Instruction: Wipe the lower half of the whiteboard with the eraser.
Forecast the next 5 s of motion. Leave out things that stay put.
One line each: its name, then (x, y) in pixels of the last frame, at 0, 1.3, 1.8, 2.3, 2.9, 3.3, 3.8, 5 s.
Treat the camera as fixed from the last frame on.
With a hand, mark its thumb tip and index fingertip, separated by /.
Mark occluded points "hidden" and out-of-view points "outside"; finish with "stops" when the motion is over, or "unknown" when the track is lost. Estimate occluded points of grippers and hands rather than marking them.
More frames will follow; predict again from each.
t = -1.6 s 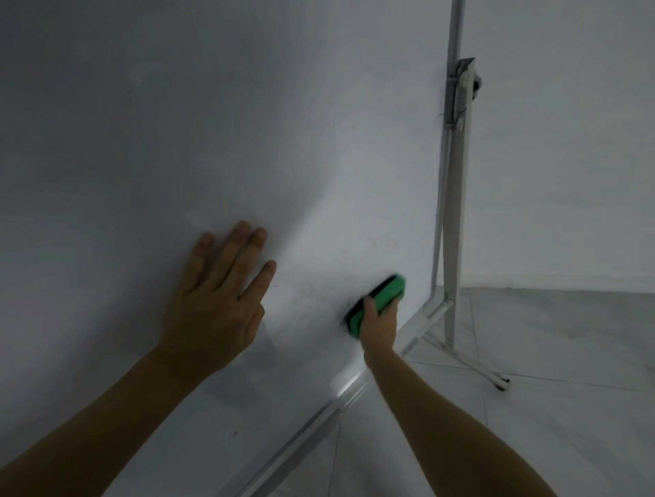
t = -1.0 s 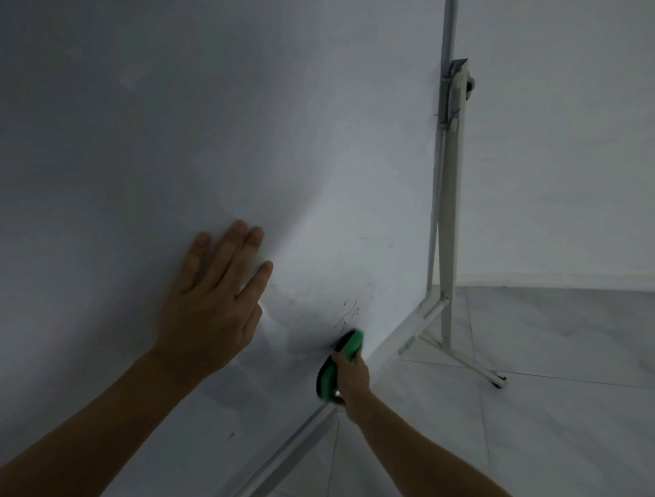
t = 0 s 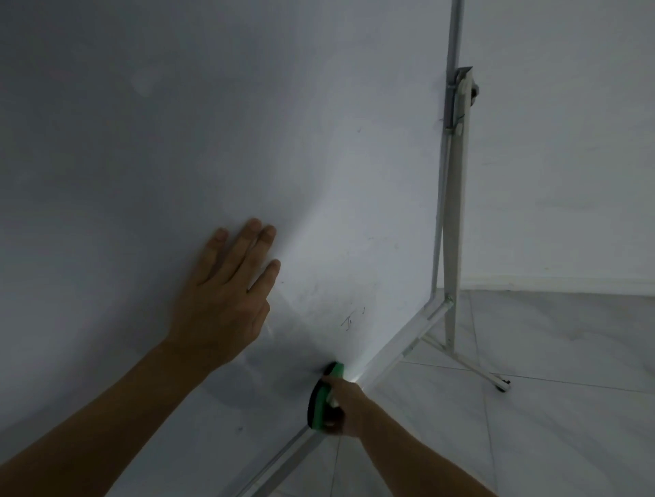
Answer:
green and black whiteboard eraser: (324, 396) (374, 315) (343, 371) (336, 359) (364, 292) (345, 317) (344, 313) (116, 441)
left hand: (257, 281)/(267, 252) (210, 391)/(218, 357) (194, 409)/(198, 377) (196, 403)/(200, 373) (198, 402)/(203, 372) (156, 440)/(161, 401) outside/(62, 466) outside
right hand: (316, 376)/(327, 389) (366, 305)/(372, 312) (330, 380)/(358, 349) (321, 366)/(351, 340) (347, 297)/(386, 277) (327, 325)/(362, 296) (327, 315)/(366, 292) (90, 462)/(134, 419)

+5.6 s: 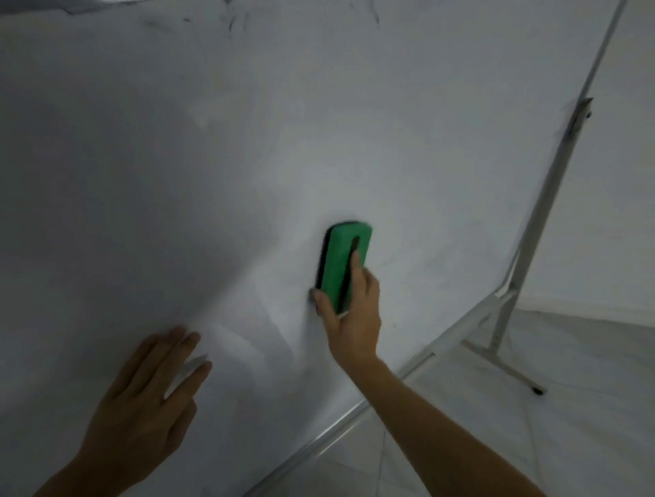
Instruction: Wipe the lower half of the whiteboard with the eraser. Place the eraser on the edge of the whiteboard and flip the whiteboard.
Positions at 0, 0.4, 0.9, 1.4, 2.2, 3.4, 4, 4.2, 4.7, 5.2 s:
green and black whiteboard eraser: (343, 266) (252, 224) outside (153, 445) hidden hidden hidden hidden hidden hidden
left hand: (189, 382)/(200, 354) (37, 446)/(56, 424) outside outside outside outside (433, 233)/(417, 226) (546, 214)/(526, 207) (600, 160)/(582, 157) (603, 120)/(583, 106)
right hand: (318, 289)/(358, 251) (282, 246)/(319, 193) (211, 301)/(163, 280) (273, 373)/(218, 378) outside (106, 323)/(114, 291) (531, 251)/(528, 237) (648, 238)/(642, 223) (648, 212)/(647, 199) (583, 188)/(575, 161)

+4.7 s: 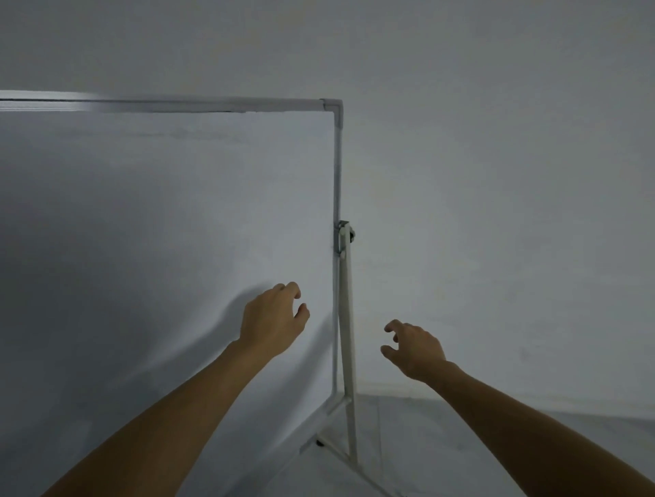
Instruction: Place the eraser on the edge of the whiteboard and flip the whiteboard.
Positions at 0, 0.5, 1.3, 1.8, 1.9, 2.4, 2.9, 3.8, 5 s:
whiteboard on wheeled stand: (159, 287) (159, 287) (221, 276) (263, 286) (277, 291) (410, 337) (514, 352) outside (238, 487)
left hand: (304, 298)/(297, 291) (345, 245)/(331, 230) (360, 230)/(354, 244) (428, 240)/(416, 269) (447, 244)/(436, 275) outside/(642, 323) outside outside outside
right hand: (381, 343)/(387, 325) (362, 301)/(361, 271) (364, 307)/(355, 292) (422, 339)/(412, 318) (441, 347)/(430, 324) (607, 412)/(582, 376) outside outside outside

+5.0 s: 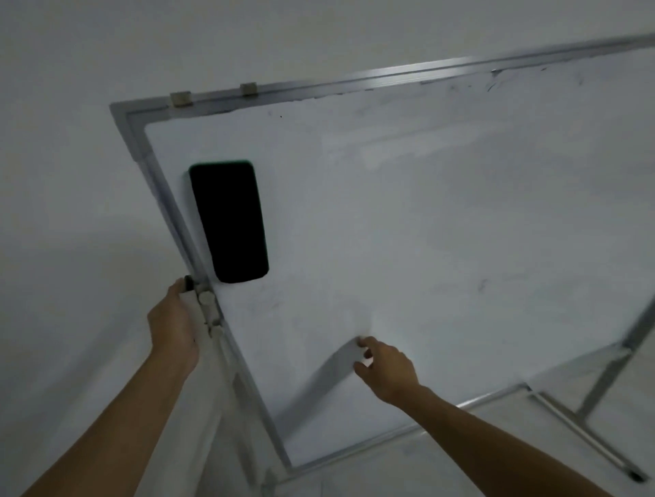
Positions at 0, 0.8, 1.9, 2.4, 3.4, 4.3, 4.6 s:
whiteboard on wheeled stand: (450, 256) (579, 214) outside outside outside outside outside
left hand: (186, 278)/(196, 280) (410, 238)/(406, 228) (649, 208)/(624, 209) outside outside outside outside
right hand: (352, 360)/(356, 338) (433, 336)/(444, 315) outside outside outside outside outside

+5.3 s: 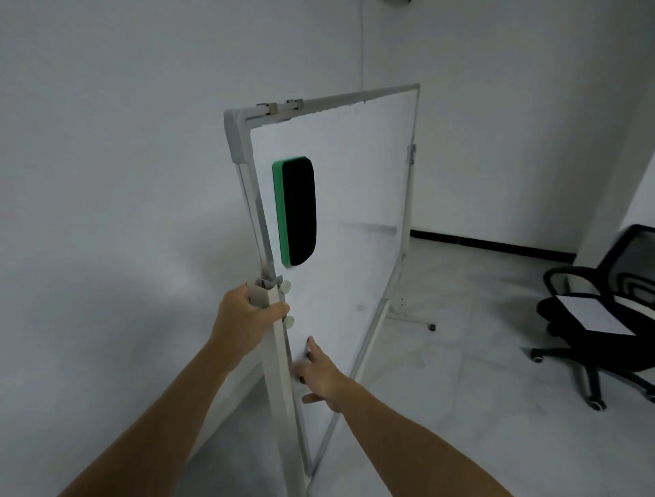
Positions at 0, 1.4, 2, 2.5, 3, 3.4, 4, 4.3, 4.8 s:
whiteboard on wheeled stand: (346, 234) (388, 153) (395, 144) (394, 138) (391, 136) (380, 136) (380, 136) (387, 134) (337, 166)
left hand: (289, 305)/(276, 305) (381, 169)/(377, 167) (383, 159)/(381, 154) (386, 149)/(383, 148) (381, 148)/(380, 144) (365, 148)/(360, 149) (359, 149)/(357, 145) (358, 150)/(352, 146) (401, 160)/(398, 158)
right hand: (290, 366)/(309, 337) (371, 226)/(372, 224) (376, 199)/(377, 195) (378, 190)/(379, 186) (376, 185)/(376, 184) (360, 184)/(359, 181) (361, 183)/(359, 179) (385, 180)/(382, 178) (420, 171)/(419, 169)

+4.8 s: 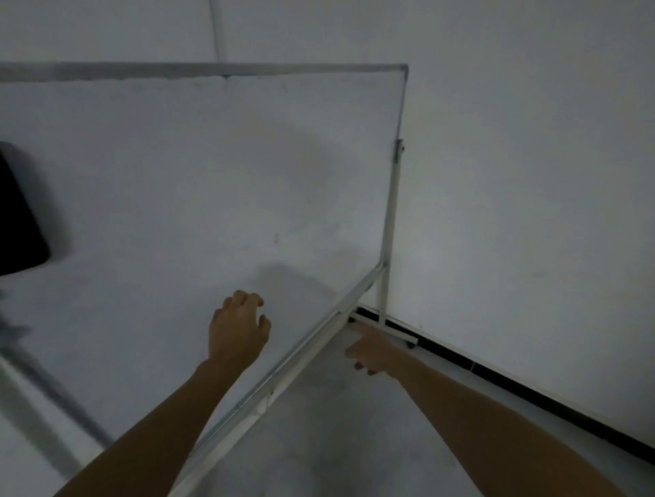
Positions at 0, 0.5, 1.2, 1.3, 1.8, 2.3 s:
whiteboard on wheeled stand: (241, 220) (241, 220) (241, 220) (320, 160) (314, 166) (302, 177)
left hand: (261, 321)/(257, 310) (364, 207)/(361, 204) (370, 190)/(369, 179) (368, 190)/(369, 177) (355, 201)/(359, 183) (352, 214)/(356, 195)
right hand: (345, 351)/(350, 325) (411, 229)/(418, 223) (400, 177)/(403, 171) (396, 177)/(396, 172) (391, 182)/(388, 179) (396, 194)/(393, 188)

